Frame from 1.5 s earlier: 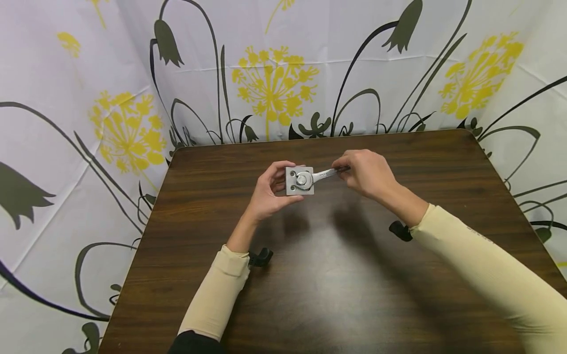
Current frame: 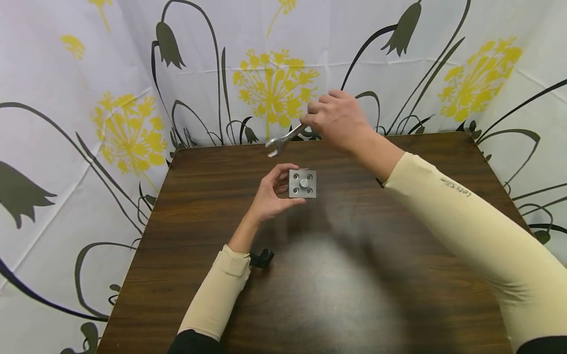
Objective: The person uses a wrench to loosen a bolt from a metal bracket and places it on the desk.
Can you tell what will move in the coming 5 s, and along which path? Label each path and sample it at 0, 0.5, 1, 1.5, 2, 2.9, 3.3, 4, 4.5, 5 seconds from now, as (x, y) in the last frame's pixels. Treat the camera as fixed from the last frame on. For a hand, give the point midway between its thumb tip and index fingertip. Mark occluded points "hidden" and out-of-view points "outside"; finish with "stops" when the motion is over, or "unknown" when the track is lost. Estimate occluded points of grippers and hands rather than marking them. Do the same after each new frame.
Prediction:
silver double open-ended wrench: (299, 129) (305, 185) (297, 219) (303, 222) (313, 223) (332, 198) (332, 171) (315, 151) (343, 148) (367, 210)
right hand: (295, 124) (288, 191) (278, 221) (285, 227) (297, 225) (319, 202) (323, 170) (305, 146) (333, 151) (352, 217)

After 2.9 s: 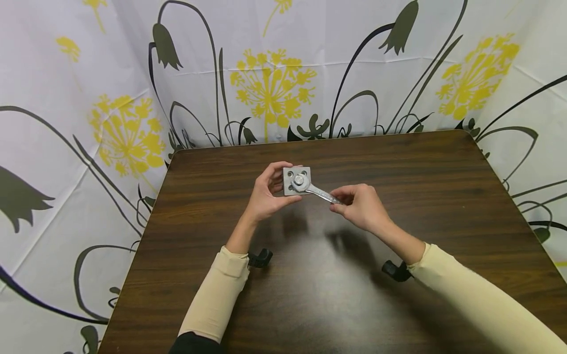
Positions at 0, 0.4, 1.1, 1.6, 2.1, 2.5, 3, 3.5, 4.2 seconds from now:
silver double open-ended wrench: (330, 199) (329, 171) (312, 151) (341, 148) (366, 210) (370, 231) (373, 234) stops
right hand: (318, 202) (322, 170) (303, 146) (331, 151) (351, 217) (355, 235) (359, 239) (361, 239) (362, 232)

